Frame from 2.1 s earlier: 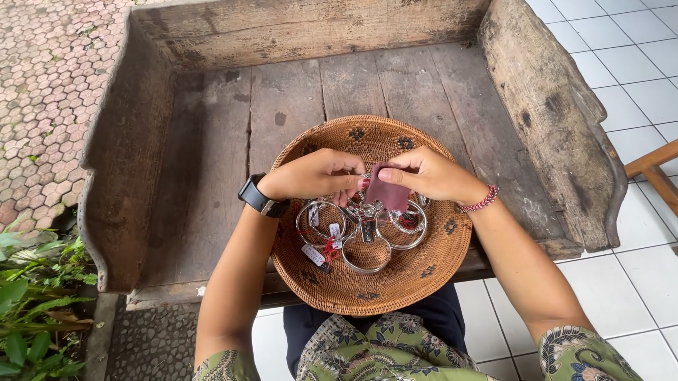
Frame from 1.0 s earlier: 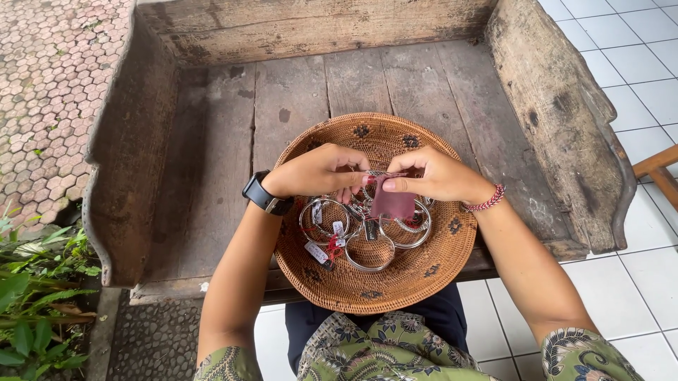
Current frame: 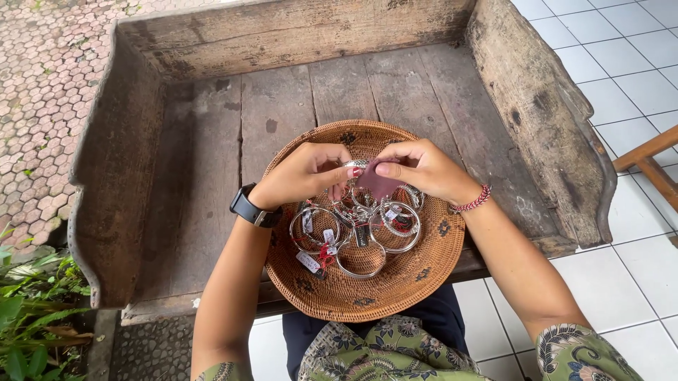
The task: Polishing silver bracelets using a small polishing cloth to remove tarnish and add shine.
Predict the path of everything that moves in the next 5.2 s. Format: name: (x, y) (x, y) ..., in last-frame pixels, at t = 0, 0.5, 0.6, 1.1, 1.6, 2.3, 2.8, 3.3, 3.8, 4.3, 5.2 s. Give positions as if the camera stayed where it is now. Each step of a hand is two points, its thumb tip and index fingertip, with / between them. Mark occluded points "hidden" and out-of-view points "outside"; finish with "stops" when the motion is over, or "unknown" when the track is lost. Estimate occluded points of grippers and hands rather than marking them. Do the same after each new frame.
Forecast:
maroon polishing cloth: (379, 178) (401, 136) (401, 136) (405, 126) (390, 153) (384, 158) (388, 149) (386, 155) (380, 159) (382, 162) (375, 168)
patterned silver bracelet: (362, 171) (366, 159) (367, 157) (364, 151) (360, 144) (363, 145) (360, 150) (358, 155) (357, 170) stops
left hand: (355, 174)/(348, 185) (354, 163)/(350, 175) (353, 160)/(349, 172) (349, 155)/(346, 168) (346, 148)/(345, 165) (343, 147)/(346, 162) (348, 153)/(348, 170) (349, 156)/(350, 170) (353, 173)/(352, 183) stops
right hand: (375, 166)/(366, 169) (412, 117)/(400, 124) (412, 114)/(402, 127) (412, 119)/(405, 114) (391, 142)/(377, 129) (384, 148)/(378, 134) (386, 147)/(378, 147) (384, 145)/(377, 155) (378, 151)/(375, 163) (382, 156)/(376, 165) (372, 168)/(374, 175)

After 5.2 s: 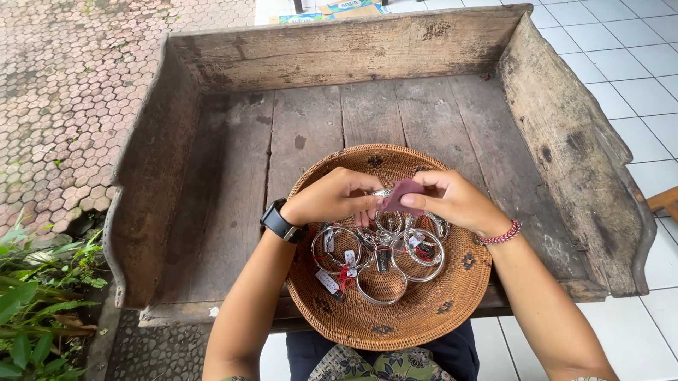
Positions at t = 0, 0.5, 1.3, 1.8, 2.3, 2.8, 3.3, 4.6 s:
maroon polishing cloth: (404, 197) (404, 200) (410, 198) (410, 195) (409, 191) (412, 180) (414, 177) (406, 201)
patterned silver bracelet: (386, 199) (384, 201) (387, 198) (386, 194) (388, 186) (386, 177) (390, 174) (388, 197)
left hand: (383, 202)/(378, 215) (382, 202)/(381, 213) (376, 199)/(386, 206) (374, 194)/(380, 207) (376, 189)/(381, 202) (380, 184)/(393, 177) (376, 181)/(378, 197) (380, 190)/(376, 210)
right hand: (401, 197)/(401, 203) (397, 196)/(394, 207) (405, 194)/(397, 199) (407, 186)/(399, 192) (407, 183)/(396, 180) (411, 178)/(403, 186) (421, 170)/(421, 189) (402, 194)/(393, 191)

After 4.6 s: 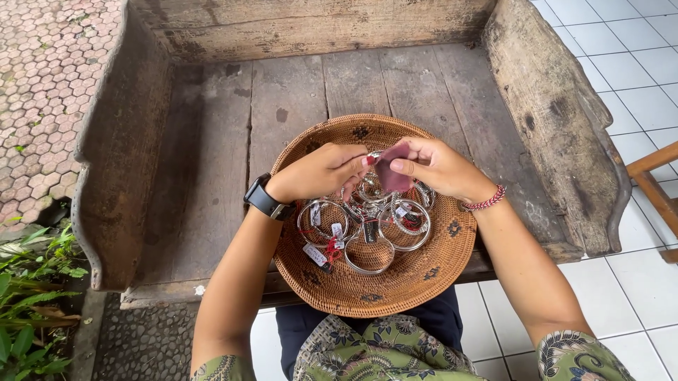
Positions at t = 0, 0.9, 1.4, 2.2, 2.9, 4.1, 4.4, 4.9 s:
maroon polishing cloth: (393, 168) (399, 172) (404, 171) (403, 180) (404, 185) (399, 179) stops
patterned silver bracelet: (375, 165) (376, 166) (379, 174) (379, 183) stops
left hand: (366, 157)/(363, 179) (366, 162)/(368, 178) (373, 174)/(370, 187) (374, 188)/(374, 192) (375, 190)/(378, 193) (376, 179)/(375, 186) (372, 175)/(375, 183) (369, 176)/(373, 183)
right hand: (389, 162)/(379, 160) (397, 154)/(393, 169) (393, 157)/(389, 165) (391, 166)/(393, 179) (390, 169)/(387, 175) stops

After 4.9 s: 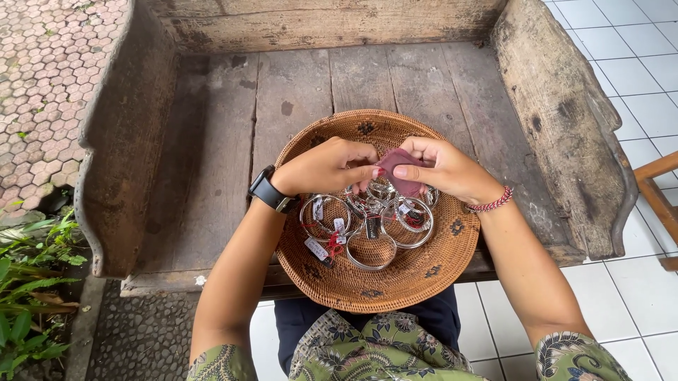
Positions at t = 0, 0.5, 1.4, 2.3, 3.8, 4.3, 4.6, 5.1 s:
patterned silver bracelet: (381, 182) (381, 182) (380, 181) (375, 168) (379, 177) stops
left hand: (376, 171)/(379, 179) (376, 174)/(381, 179) (374, 177)/(382, 175) (372, 141)/(378, 164) (380, 152)/(374, 180) (382, 160)/(371, 186) (374, 146)/(369, 173) (377, 156)/(371, 174)
right hand: (391, 169)/(391, 167) (393, 171)/(395, 179) (405, 152)/(402, 168) (394, 170)/(385, 168) (401, 161)/(394, 178) (404, 157)/(396, 176) (400, 172)/(392, 177) (398, 169)/(390, 181)

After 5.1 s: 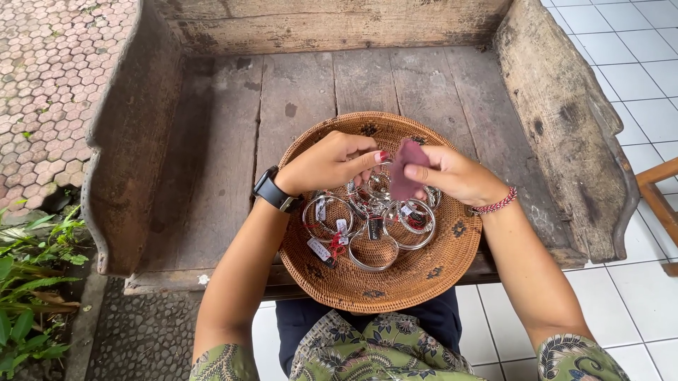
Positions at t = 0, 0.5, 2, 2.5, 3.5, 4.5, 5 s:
patterned silver bracelet: (383, 174) (384, 173) (378, 188) (383, 182) (381, 182) (380, 184) (376, 185)
left hand: (380, 156)/(374, 174) (384, 171)/(381, 171) (387, 179)/(384, 186) (381, 167)/(375, 177) stops
right hand: (401, 170)/(392, 182) (406, 167)/(394, 174) (393, 164)/(395, 180) (391, 170)/(403, 184) (398, 165)/(405, 185) (391, 166)/(384, 180) (391, 183)/(389, 183)

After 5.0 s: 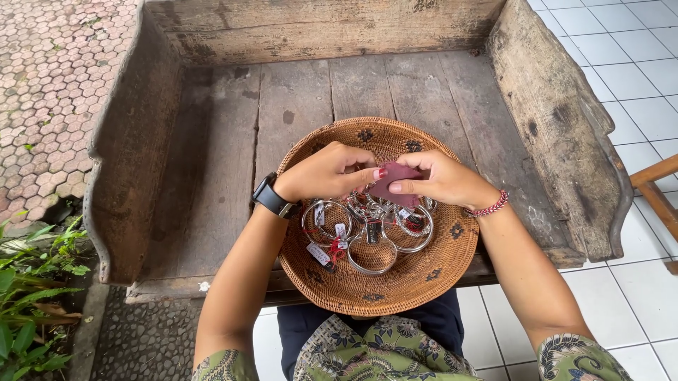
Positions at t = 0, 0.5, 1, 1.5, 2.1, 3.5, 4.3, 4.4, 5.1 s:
maroon polishing cloth: (395, 183) (402, 173) (404, 169) (409, 162) (414, 158) (408, 165) (403, 183) (403, 178) (405, 176)
patterned silver bracelet: (372, 188) (379, 177) (383, 166) (378, 162) (380, 162) (377, 175) (377, 175) (376, 173) (379, 170)
left hand: (377, 173)/(372, 183) (376, 167)/(371, 180) (370, 157)/(361, 171) (372, 159)/(363, 170) (376, 162)/(374, 172) (378, 170)/(359, 188) (375, 171)/(370, 181) (372, 168)/(369, 179) (375, 164)/(364, 181)
right hand: (387, 187)/(385, 186) (392, 169)/(388, 181) (398, 165)/(386, 172) (404, 160)/(390, 162) (406, 150)/(393, 150) (404, 157)/(390, 178) (397, 171)/(386, 174) (397, 171)/(387, 166) (399, 165)/(390, 167)

